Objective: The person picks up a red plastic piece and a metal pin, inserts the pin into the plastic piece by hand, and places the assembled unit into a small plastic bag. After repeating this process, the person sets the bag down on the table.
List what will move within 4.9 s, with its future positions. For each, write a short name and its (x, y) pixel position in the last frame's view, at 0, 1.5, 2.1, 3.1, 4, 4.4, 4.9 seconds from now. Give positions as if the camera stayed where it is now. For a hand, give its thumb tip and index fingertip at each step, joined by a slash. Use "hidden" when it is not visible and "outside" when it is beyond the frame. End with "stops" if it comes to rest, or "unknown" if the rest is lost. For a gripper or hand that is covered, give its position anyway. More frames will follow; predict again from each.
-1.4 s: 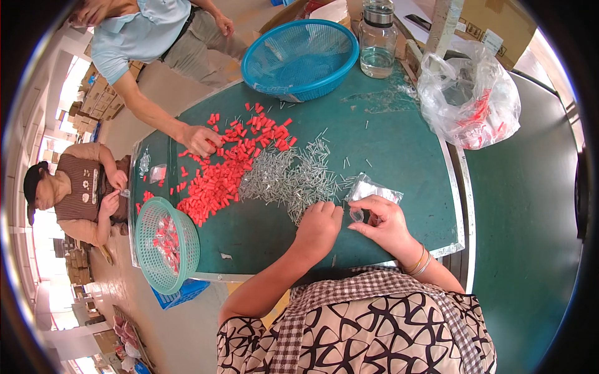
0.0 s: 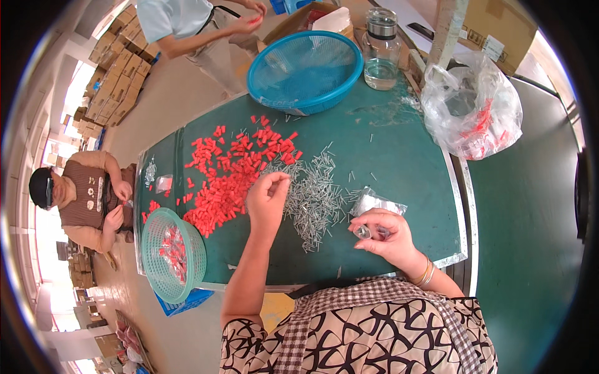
small clear plastic bag: (363, 232) (355, 219) (361, 218) (350, 215) (348, 218) stops
left hand: (288, 183)/(288, 178) (342, 216)/(342, 202) (282, 160)/(281, 154) (345, 225)/(349, 217) (343, 220)/(343, 213) stops
right hand: (354, 245)/(353, 219) (350, 232)/(350, 209) (354, 231)/(353, 208) (348, 232)/(347, 204) (354, 218)/(353, 216) stops

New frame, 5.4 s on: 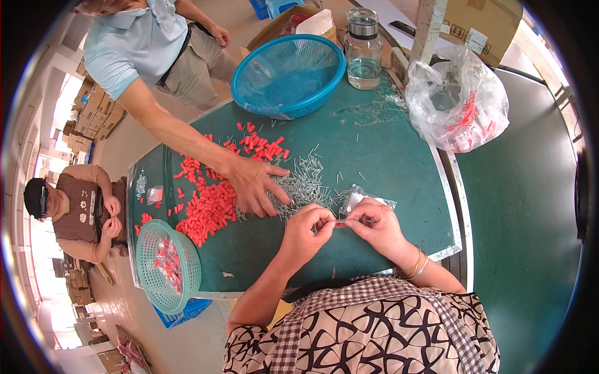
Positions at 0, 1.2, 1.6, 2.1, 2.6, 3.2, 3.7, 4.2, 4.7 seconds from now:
small clear plastic bag: (341, 223) (340, 224) (340, 223) (340, 222) (341, 224) (162, 272) (163, 267) (175, 278) (177, 301)
left hand: (330, 225)/(330, 221) (331, 226)/(331, 222) (333, 226)/(333, 223) (332, 226)/(332, 223) (337, 226)/(336, 222) (155, 275)/(155, 276) (157, 273)/(156, 273) (164, 277)/(165, 282) (163, 295)/(168, 303)
right hand: (348, 225)/(349, 221) (348, 224)/(349, 222) (344, 227)/(345, 223) (347, 223)/(348, 223) (346, 224)/(348, 226) (354, 223)/(340, 208) (352, 228)/(337, 211) stops

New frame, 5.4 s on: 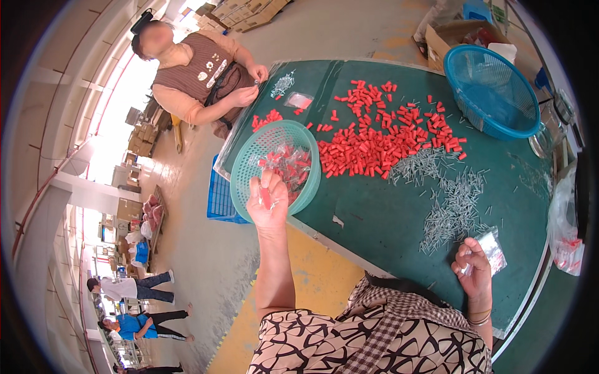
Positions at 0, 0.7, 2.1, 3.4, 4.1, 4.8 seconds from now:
small clear plastic bag: (466, 267) (463, 263) (459, 258) (454, 250) (459, 249) (453, 246)
left hand: (258, 191)/(255, 197) (390, 221)/(391, 215) (460, 253)/(461, 247) (450, 243)/(452, 241) (455, 239)/(458, 234) (445, 242)/(445, 241)
right hand: (468, 257)/(468, 240) (467, 249)/(463, 227) (462, 256)/(463, 254) (463, 253)/(457, 253) (462, 255)/(463, 252) (459, 258)/(467, 250)

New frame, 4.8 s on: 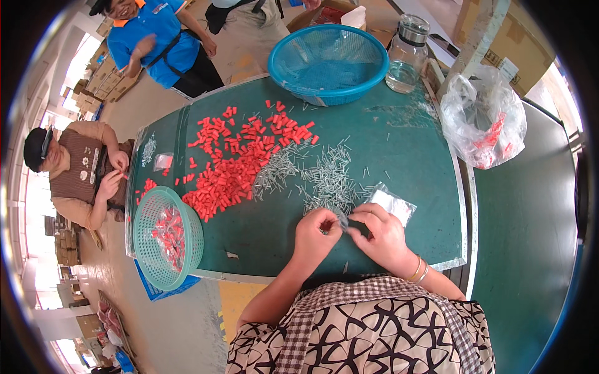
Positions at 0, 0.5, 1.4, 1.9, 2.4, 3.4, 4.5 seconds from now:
left hand: (334, 224)/(333, 223) (337, 232)/(336, 232) (316, 211)/(315, 208) (306, 209)/(308, 208) (312, 209)/(312, 205) (319, 215)/(321, 211) (338, 225)/(342, 219)
right hand: (355, 231)/(357, 220) (344, 245)/(343, 222) stops

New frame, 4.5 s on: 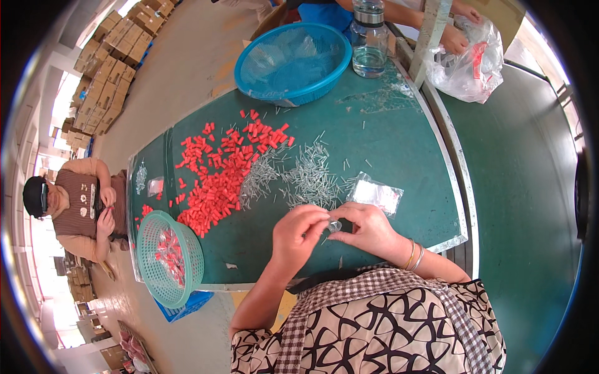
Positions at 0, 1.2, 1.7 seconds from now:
small clear plastic bag: (334, 226) (360, 215) (356, 221)
left hand: (325, 222)/(326, 215) (302, 216)/(304, 212) (324, 229)/(321, 221)
right hand: (336, 238)/(332, 217) (375, 204)/(355, 189) (378, 219)/(352, 199)

